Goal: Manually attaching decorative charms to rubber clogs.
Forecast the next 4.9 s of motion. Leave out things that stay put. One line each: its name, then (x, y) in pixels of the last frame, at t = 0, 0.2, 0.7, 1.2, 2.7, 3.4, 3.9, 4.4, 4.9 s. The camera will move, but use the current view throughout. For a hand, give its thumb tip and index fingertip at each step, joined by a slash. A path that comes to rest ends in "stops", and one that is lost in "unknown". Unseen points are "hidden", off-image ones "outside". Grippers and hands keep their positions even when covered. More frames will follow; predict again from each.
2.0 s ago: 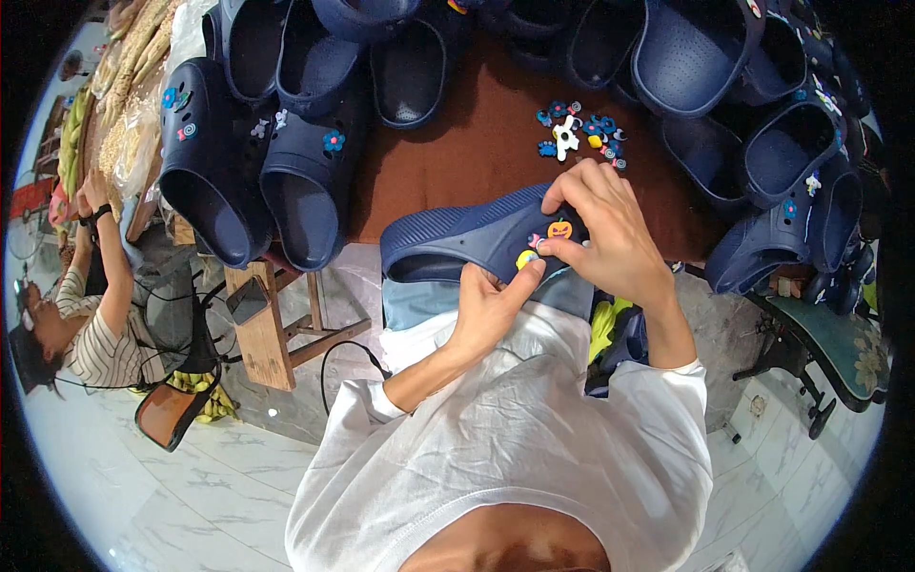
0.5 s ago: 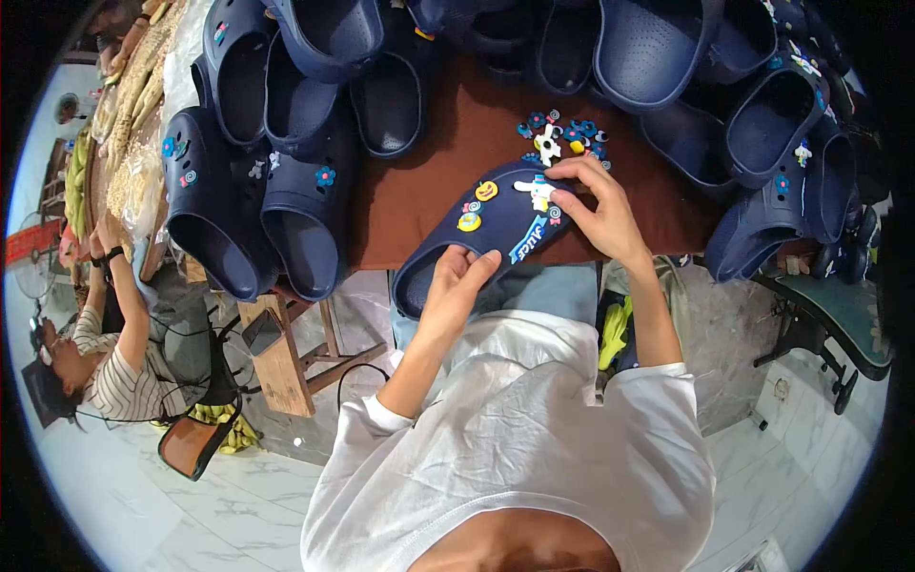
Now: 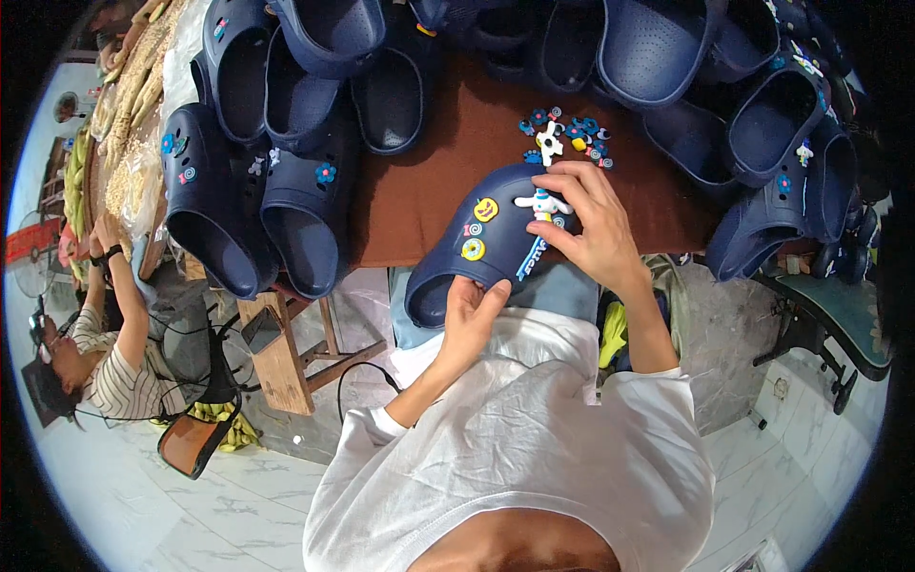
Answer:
navy clog with yellow charms: (486, 240) (485, 241) (482, 240) (480, 240) (513, 202) (686, 308) (626, 243) (614, 303) (642, 336)
right hand: (540, 220)/(545, 185) (569, 202)/(568, 180) (563, 212)/(564, 199) (545, 207)/(551, 184) (480, 336)/(492, 290) (584, 310)/(588, 296) (628, 318)/(630, 293) (609, 376)/(606, 360) (623, 371)/(620, 374)

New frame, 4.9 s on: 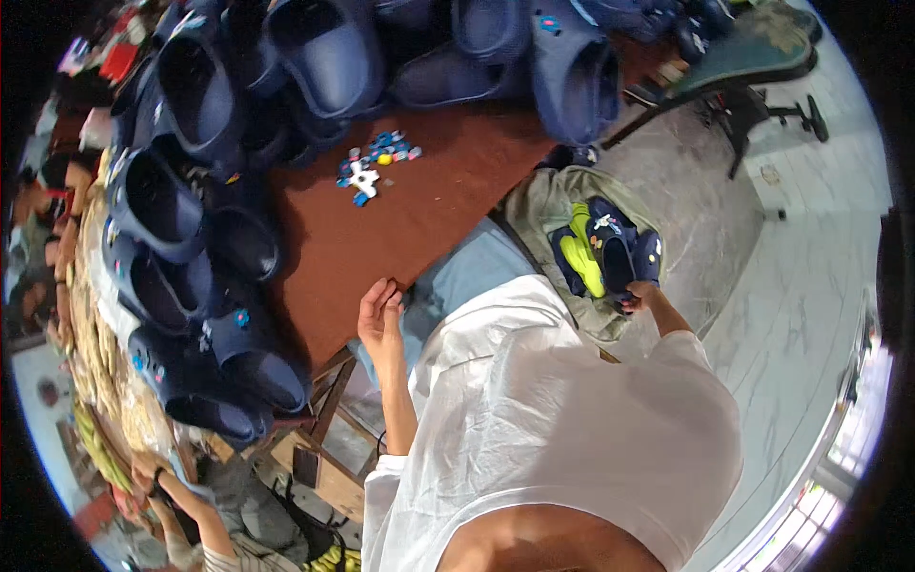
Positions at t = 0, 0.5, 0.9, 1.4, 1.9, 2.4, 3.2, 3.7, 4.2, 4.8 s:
navy clog with yellow charms: (613, 246) (594, 241) (590, 228) (607, 244) hidden hidden hidden hidden hidden hidden
navy rubber clog: (157, 200) (157, 200) (157, 200) (157, 200) (154, 202) (240, 295) (349, 282) (357, 285) (357, 284) (352, 274)
white bunny charm: hidden hidden (111, 182) (111, 182) (111, 182) (177, 236) (318, 213) (318, 223) (326, 217) (357, 182)
blue Alice lettering charm: hidden hidden hidden hidden hidden (222, 236) (345, 236) stops
small round charm: hidden hidden hidden hidden hidden (222, 281) (326, 281) hidden hidden hidden
green leaf charm: hidden hidden (113, 203) (113, 203) (113, 203) (187, 286) (311, 265) stops
left hand: (394, 295)/(385, 279) (317, 344)/(303, 329) (270, 374)/(252, 366) (209, 265)/(175, 273) (174, 228)/(139, 222) (288, 360)/(238, 331) (338, 301)/(306, 278) (349, 246)/(318, 228) (348, 251)/(332, 238) (348, 253)/(330, 242)
right hand: (622, 286)/(623, 291) (617, 241)/(619, 254) (601, 234)/(603, 242) (547, 234)/(544, 228) (488, 216)/(484, 213) (449, 198)/(446, 196) (369, 201)/(359, 191) (335, 217)/(307, 210) (319, 227)/(319, 208) (353, 196)/(346, 182)

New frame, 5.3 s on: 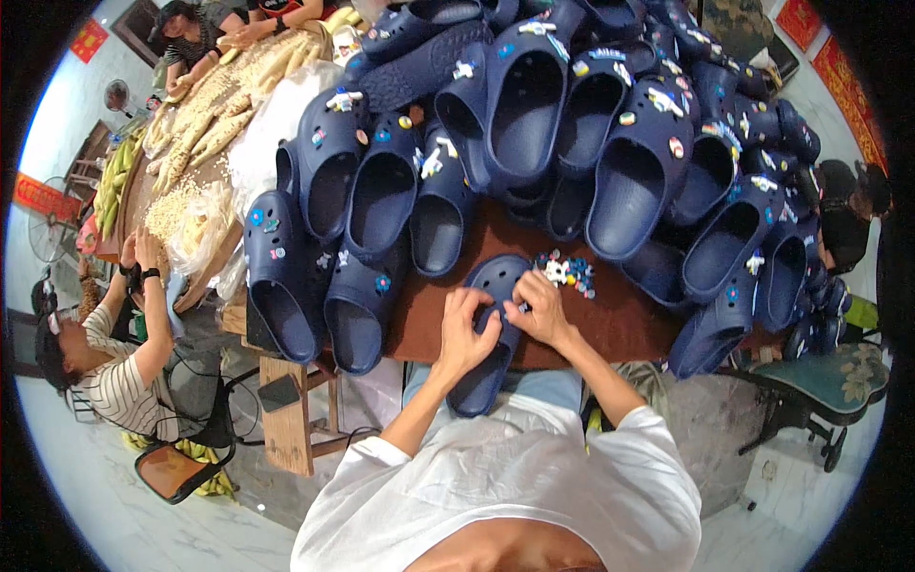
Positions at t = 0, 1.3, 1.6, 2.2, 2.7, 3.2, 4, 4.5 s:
blue Alice lettering charm: (520, 307) (521, 302) (532, 298) (574, 294) (569, 307) stops
small round charm: hidden hidden hidden hidden hidden (469, 310) (473, 303) (566, 287)
left hand: (494, 315)/(487, 302) (485, 313)/(486, 300) (485, 313)/(485, 299) (474, 325)/(460, 307) (474, 320)/(455, 315) (464, 318)/(463, 316) (464, 300)/(466, 302) (470, 309)/(462, 290)
right hand: (506, 304)/(523, 302) (512, 302)/(532, 302) (524, 296)/(529, 301) (565, 290)/(584, 275) (473, 306)/(483, 292) (469, 304)/(473, 293) (472, 320)/(470, 298) (563, 293)/(566, 283)

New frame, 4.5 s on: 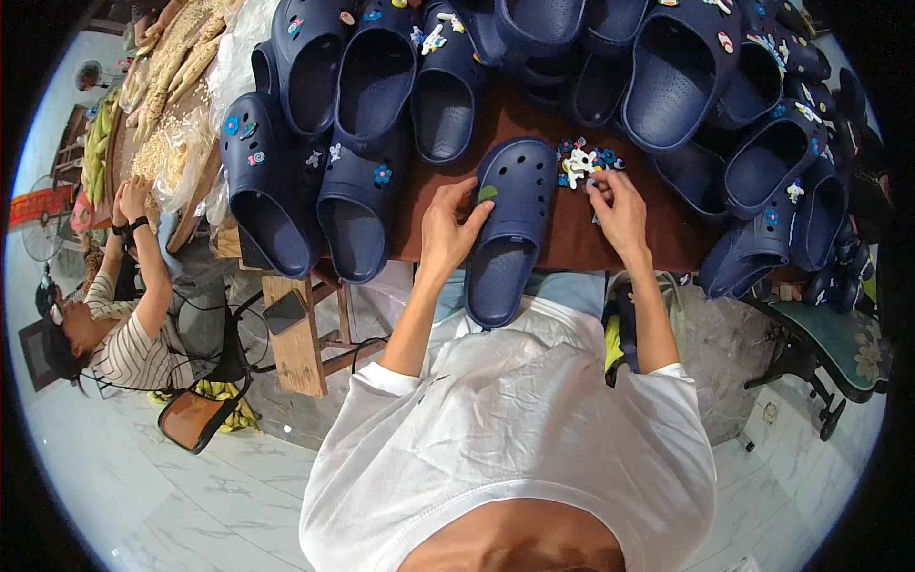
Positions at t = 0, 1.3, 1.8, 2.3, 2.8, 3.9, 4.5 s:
navy rubber clog: (508, 229) (509, 231) (508, 232) (512, 229) (510, 229) (623, 260) (644, 285)
green leaf charm: (488, 193) (485, 199) (551, 218) (627, 188) hidden hidden hidden
left hand: (484, 201)/(474, 181) (490, 200)/(483, 193) (535, 217)/(534, 209) (526, 232)/(530, 219) (516, 247)/(508, 205) (470, 181)/(468, 156) (619, 224)/(642, 204)
right hand: (589, 188)/(592, 177) (522, 245)/(533, 211) (541, 230)/(549, 202) (629, 197)/(631, 187) (522, 268)/(550, 216) (649, 290)/(668, 261) (661, 312)/(679, 297)

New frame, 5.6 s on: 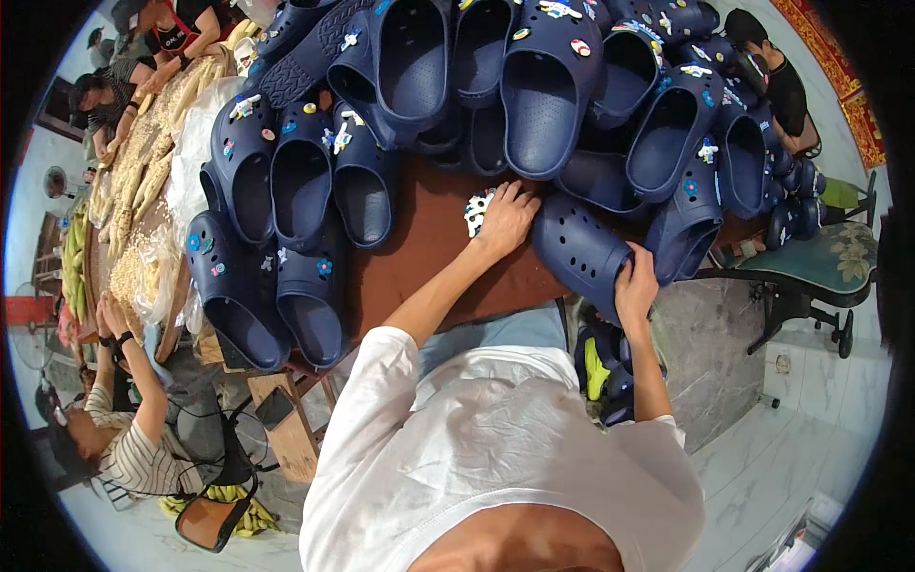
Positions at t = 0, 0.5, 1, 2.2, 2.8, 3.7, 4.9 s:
navy rubber clog: (412, 60) (412, 60) (412, 60) (389, 154) (433, 305) stops
white bunny charm: hidden outside outside (380, 60) (424, 242) (445, 238) hidden
blue Alice lettering charm: hidden outside outside (412, 102) (447, 271) hidden (432, 236)
blue flower charm: hidden (383, 6) (383, 6) (347, 138) (403, 292) hidden hidden
left hand: (525, 219)/(536, 199) (527, 223)/(529, 201) (508, 222)/(504, 197) (377, 265)/(354, 230) (425, 381)/(406, 356) (444, 240)/(434, 221) (421, 230)/(417, 216)
right hand: (630, 262)/(631, 243) (632, 256)/(629, 230) (637, 262)/(638, 230) (569, 272)/(559, 267) (478, 283)/(471, 268) (449, 261)/(456, 242) (435, 241)/(430, 216)

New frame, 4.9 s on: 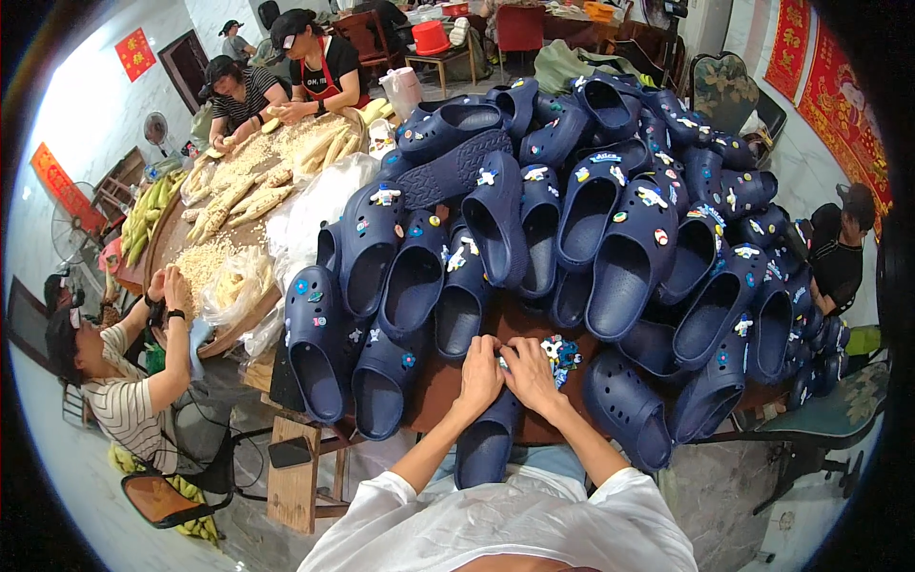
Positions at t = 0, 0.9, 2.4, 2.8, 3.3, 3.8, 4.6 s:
navy rubber clog: (489, 415) (484, 413) (486, 416) (494, 415) (494, 410) (494, 410) (489, 357)
blue flower charm: hidden hidden (462, 394) (513, 379) (574, 365) (566, 368) hidden
left hand: (495, 356)/(496, 344) (467, 380)/(456, 371) (451, 381)/(458, 379) (503, 366)/(500, 363) (479, 407)/(470, 392) (470, 427)/(461, 387) (480, 402)/(445, 364)
right hand: (504, 368)/(506, 347) (511, 340)/(529, 327) (505, 357)/(504, 350) (502, 391)/(508, 374) (570, 370)/(577, 361) (561, 382)/(570, 364) (510, 417)/(518, 389)

